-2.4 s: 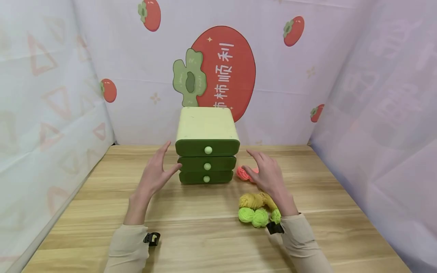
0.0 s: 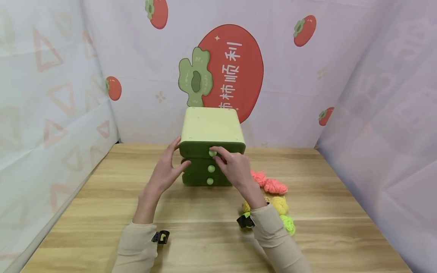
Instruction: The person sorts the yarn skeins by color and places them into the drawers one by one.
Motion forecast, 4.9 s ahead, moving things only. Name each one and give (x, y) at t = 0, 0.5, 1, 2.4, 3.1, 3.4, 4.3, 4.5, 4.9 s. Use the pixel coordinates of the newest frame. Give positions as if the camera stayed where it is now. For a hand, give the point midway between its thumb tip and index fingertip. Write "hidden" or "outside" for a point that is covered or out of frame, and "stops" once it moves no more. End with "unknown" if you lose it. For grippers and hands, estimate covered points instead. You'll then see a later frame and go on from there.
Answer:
dark green drawer with round knob: (212, 149) (211, 150) (211, 150) (211, 155) (213, 162) (213, 164) (214, 171) stops
right hand: (211, 153) (211, 154) (211, 155) (211, 162) (213, 169) (213, 172) (213, 181) (213, 181) (219, 180)

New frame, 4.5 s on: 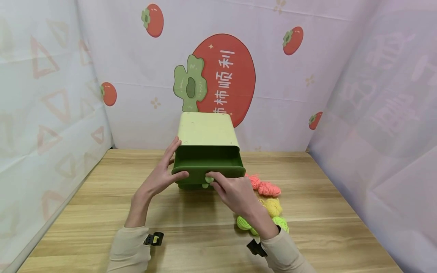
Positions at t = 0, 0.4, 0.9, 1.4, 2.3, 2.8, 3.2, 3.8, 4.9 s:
coral pink yarn skein with loose loop: (253, 182) (253, 182) (253, 182) (253, 182) (253, 182) (253, 182) (253, 182) (250, 181) (251, 172)
left hand: (183, 158) (182, 156) (176, 150) (176, 147) unknown
right hand: (208, 183) (214, 181) (237, 173) (255, 165) (253, 166) (247, 171) (246, 177) (248, 179) (254, 170)

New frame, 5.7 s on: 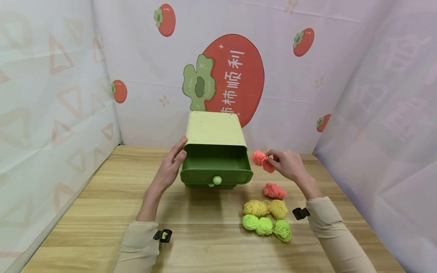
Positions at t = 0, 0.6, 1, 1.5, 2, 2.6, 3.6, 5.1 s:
coral pink yarn skein with loose loop: (264, 161) (263, 148) (253, 143) (228, 146) (211, 152) (201, 164) stops
right hand: (267, 159) (268, 146) (258, 141) (231, 145) (213, 151) (209, 154) (238, 148) (267, 176)

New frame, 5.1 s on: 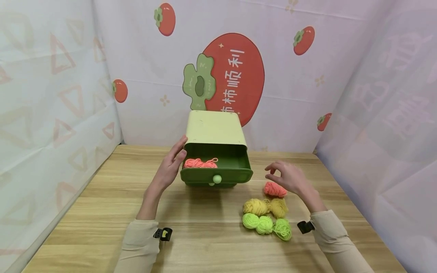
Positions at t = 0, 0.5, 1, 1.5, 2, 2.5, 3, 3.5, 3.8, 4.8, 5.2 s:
small coral pink yarn skein: (275, 190) (275, 190) (274, 188) (276, 188) (276, 188) (276, 187) (276, 185) (274, 180) (274, 178) (271, 167) (270, 164)
right hand: (267, 175) (271, 183) (273, 188) (274, 190) (277, 189) (276, 189) (275, 185) (275, 181) (275, 178) (272, 169) (271, 164)

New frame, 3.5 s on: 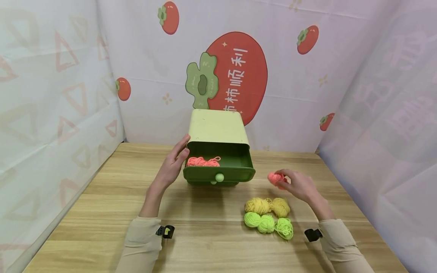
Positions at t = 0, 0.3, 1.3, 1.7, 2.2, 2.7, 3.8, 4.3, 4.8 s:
small coral pink yarn skein: (277, 180) (277, 177) (274, 167) (273, 163) (270, 158) (266, 155) (238, 152) (237, 151) (231, 161)
right hand: (277, 180) (277, 178) (275, 168) (273, 164) (271, 160) (266, 157) (239, 156) stops

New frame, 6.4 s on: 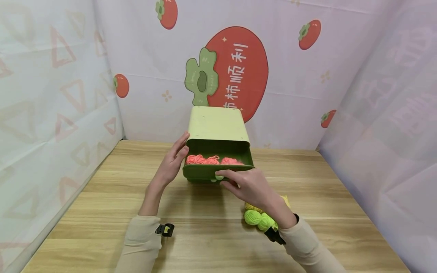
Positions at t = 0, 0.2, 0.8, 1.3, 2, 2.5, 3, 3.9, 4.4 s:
dark green drawer with round knob: (218, 171) (218, 170) (218, 169) (220, 162) (219, 152) (218, 147) stops
right hand: (219, 182) (219, 180) (219, 177) (220, 170) (217, 157) (218, 151) (218, 152) (216, 168) (216, 169)

